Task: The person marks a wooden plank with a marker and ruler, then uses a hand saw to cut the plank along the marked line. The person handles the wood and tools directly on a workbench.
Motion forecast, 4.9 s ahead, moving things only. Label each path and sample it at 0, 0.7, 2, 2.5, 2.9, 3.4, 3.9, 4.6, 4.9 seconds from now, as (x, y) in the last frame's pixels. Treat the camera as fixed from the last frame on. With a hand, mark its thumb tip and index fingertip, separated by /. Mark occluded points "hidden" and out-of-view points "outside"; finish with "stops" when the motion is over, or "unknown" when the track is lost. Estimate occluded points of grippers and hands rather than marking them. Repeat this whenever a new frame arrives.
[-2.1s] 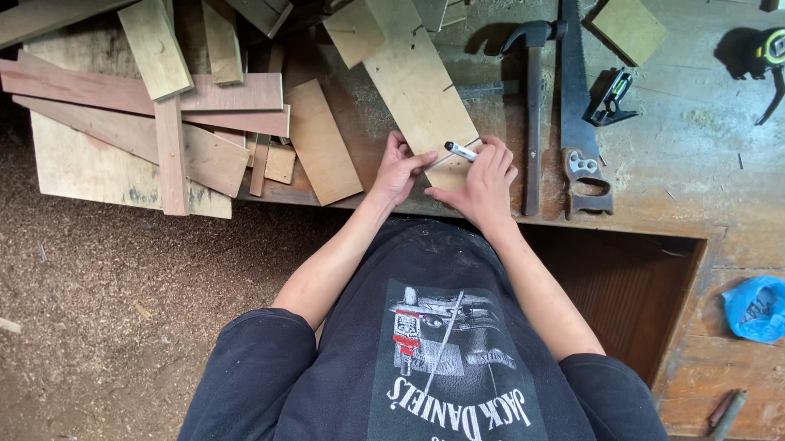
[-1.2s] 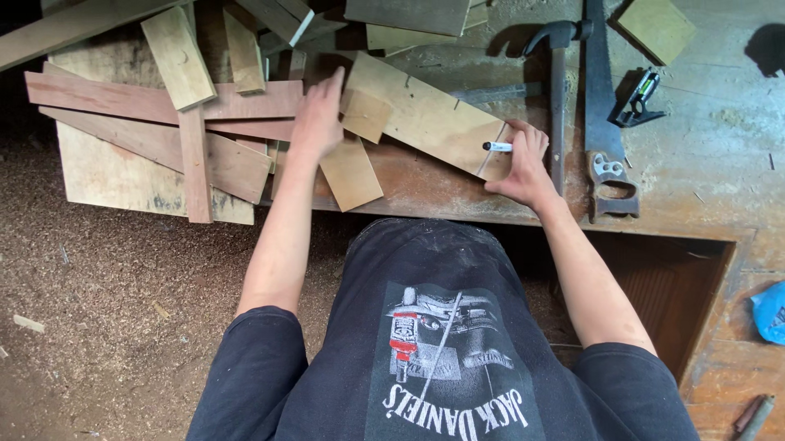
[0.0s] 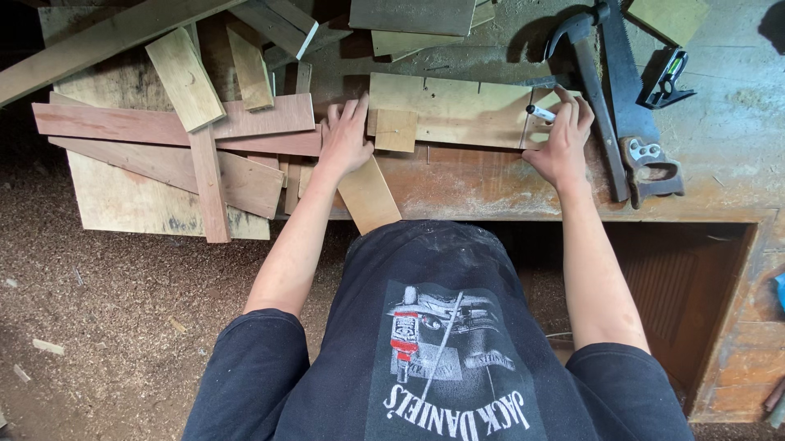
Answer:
white marker pen: (541, 113) (499, 162) (467, 174) (467, 172) (466, 173) (467, 173) (466, 169) (508, 169) (508, 169)
short pale plank: (411, 42) (411, 42) (394, 22) (382, 41) (380, 38) (382, 28) (387, 28) (420, 113) (416, 110)
grey-brown plank: (412, 15) (412, 15) (386, 11) (384, 21) (356, 1) outside (327, 10) (317, 36) (317, 36)
grooved wood piece: (482, 15) (482, 15) (428, 38) stops
left hand: (366, 148)/(363, 93) (386, 156)/(386, 101) (392, 45)/(357, 32) (394, 55)/(358, 19) (343, 7)/(328, 7) (374, 47)/(337, 3) (366, 77)/(348, 12) (376, 140)/(367, 74) (367, 136)/(363, 82)
right hand: (530, 149)/(557, 94) (501, 177)/(514, 164) (474, 187)/(484, 175) (474, 185)/(486, 173) (473, 186)/(483, 173) (473, 186)/(485, 173) (473, 184)/(484, 170) (445, 148)/(471, 100) (439, 130)/(464, 87)

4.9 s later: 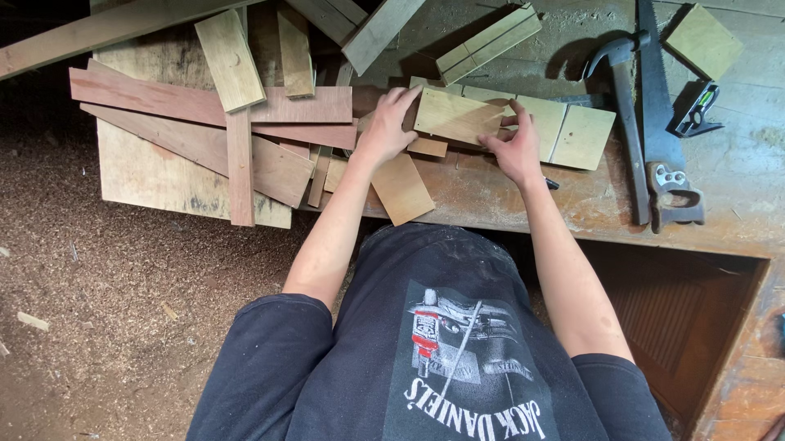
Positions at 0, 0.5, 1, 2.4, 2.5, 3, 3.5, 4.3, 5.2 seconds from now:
white marker pen: (549, 184) (549, 184) (522, 168) (497, 153) (485, 158) (488, 155) (497, 146) (508, 140) (492, 122)
left hand: (413, 137)/(418, 84) (415, 116)/(414, 109) (421, 118)/(411, 109) (422, 118)/(410, 107) (421, 117)/(411, 107) (422, 119)/(413, 107) (423, 116)/(411, 103) (451, 121)/(442, 115) (455, 127)/(448, 123)
right hand: (483, 139)/(513, 99) (482, 135)/(507, 100) (502, 161)/(528, 140) (477, 142)/(495, 132) (470, 144)/(493, 134) (475, 140)/(488, 137) (476, 132)/(493, 134) (493, 124)/(503, 137) (495, 97)/(477, 116)

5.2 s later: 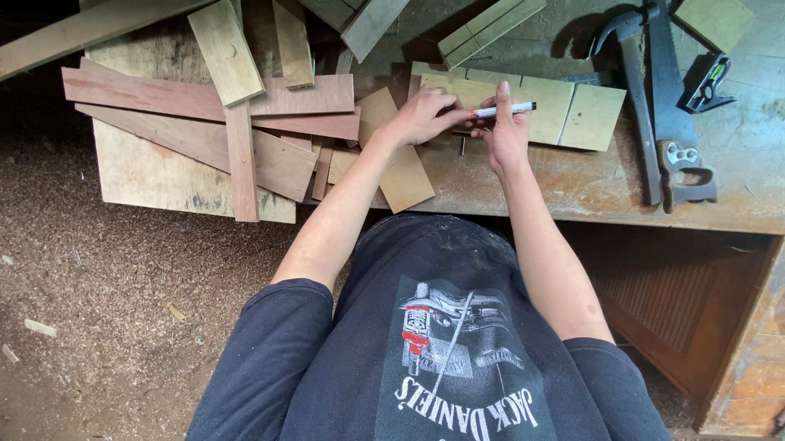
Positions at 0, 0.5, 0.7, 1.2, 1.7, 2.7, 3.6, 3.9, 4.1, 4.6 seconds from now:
white marker pen: (503, 110) (544, 99) (529, 106) (500, 120) (497, 120) (498, 95) (503, 121) (544, 109) (580, 115) (570, 143)
left hand: (465, 117)/(456, 113) (460, 115)/(454, 125) (455, 103)/(452, 116) (449, 100)/(446, 113) (451, 101)/(448, 114) (451, 103)/(448, 114) (449, 101)/(446, 113) (450, 103)/(447, 116) (451, 106)/(449, 118) (479, 130)/(482, 114)
right hand: (506, 84)/(487, 104) (557, 76)/(539, 95) (502, 109)/(519, 102) (476, 126)/(488, 117) (474, 127)/(485, 117) (483, 93)/(488, 84) (487, 121)/(494, 111) (527, 106)/(531, 104) (560, 119)/(557, 116) (570, 125)/(549, 139)

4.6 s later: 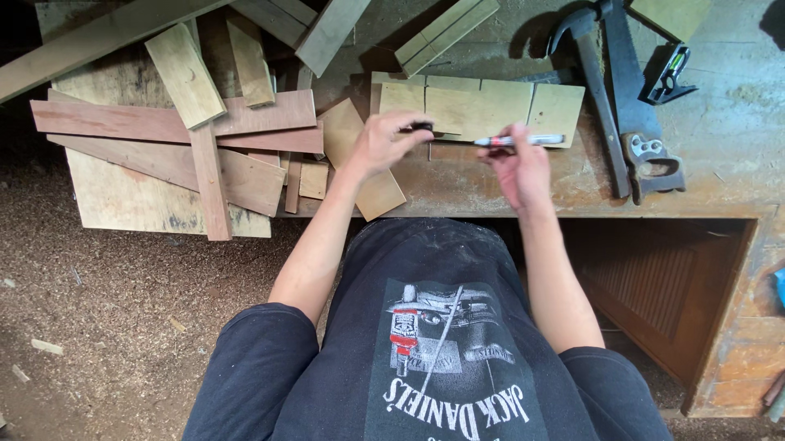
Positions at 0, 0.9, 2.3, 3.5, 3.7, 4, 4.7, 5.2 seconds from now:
white marker pen: (521, 141) (619, 174) (569, 72) (591, 127) (527, 158) (471, 165) (490, 191) (478, 187)
long pale plank with notches and a nailed block: (487, 110) (487, 110) (510, 111) (500, 120) (499, 120) (486, 130) (468, 139) (491, 138)
short pale plank: (429, 105) (429, 105) (438, 110) (440, 118) (434, 116) (429, 121) (465, 141) (483, 146)
steel ruler: (546, 77) (546, 77) (529, 82) (508, 81) (464, 101) (441, 107) (480, 131) (483, 132)
left hand: (429, 136)/(432, 120) (587, 167)/(589, 160) (458, 142)/(480, 72) (422, 147)/(420, 88) (417, 140)/(416, 83) (415, 145)/(412, 91) (446, 170)/(460, 111) (472, 165)/(493, 118)
right hand: (519, 123)/(500, 138) (601, 166)/(597, 161) (577, 79)/(579, 70) (559, 142)/(557, 136) (500, 175)/(496, 163) (448, 175)/(451, 165) (465, 191)/(472, 184) (457, 189)/(464, 184)

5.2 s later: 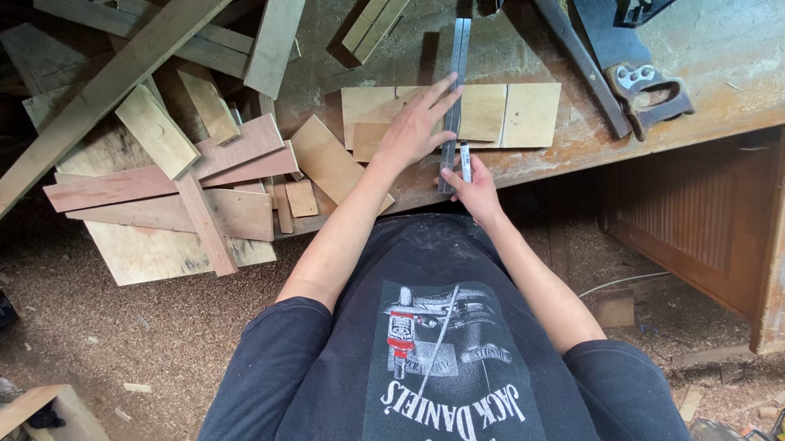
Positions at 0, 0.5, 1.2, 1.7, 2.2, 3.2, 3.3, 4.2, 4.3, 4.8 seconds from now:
white marker pen: (466, 163) (459, 165) (526, 138) (497, 134) (602, 77) (488, 103) (489, 102) (483, 106) (481, 109) (476, 131)
left hand: (453, 142)/(461, 87) (449, 148)/(455, 92) (476, 164)/(479, 134) (462, 162)/(465, 178) (423, 153)/(421, 149) (449, 132)/(456, 78) stops
right hand: (444, 170)/(451, 164) (443, 172)/(445, 170) (514, 124)/(499, 140) (483, 126)/(479, 150) (599, 54)/(585, 84) (472, 98)/(475, 91) (472, 98)/(475, 90) (468, 102)/(471, 95) (466, 104)/(470, 97) (462, 125)/(466, 118)

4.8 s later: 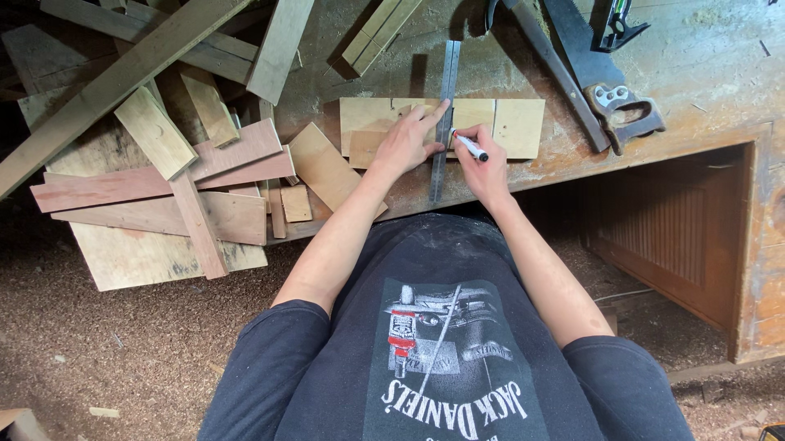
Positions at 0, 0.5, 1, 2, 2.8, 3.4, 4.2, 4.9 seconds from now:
white marker pen: (471, 147) (467, 172) (486, 160) (526, 131) (542, 116) (532, 120) (516, 130) (513, 140)
steel ruler: (444, 120) (443, 121) (446, 120) (475, 110) (479, 96) stops
left hand: (441, 150)/(448, 99) (441, 152)/(447, 99) (440, 143)/(441, 94) (455, 155)/(467, 110) (497, 142)/(493, 126) (509, 142)/(504, 122) (510, 156)/(509, 130) (512, 169)/(508, 149)
right hand: (458, 141)/(461, 135) (453, 165)/(457, 160) (472, 155)/(473, 148) (523, 126)/(511, 129) (534, 117)/(522, 118) (537, 116)/(542, 101) (499, 157)/(511, 99) (501, 171)/(500, 128)

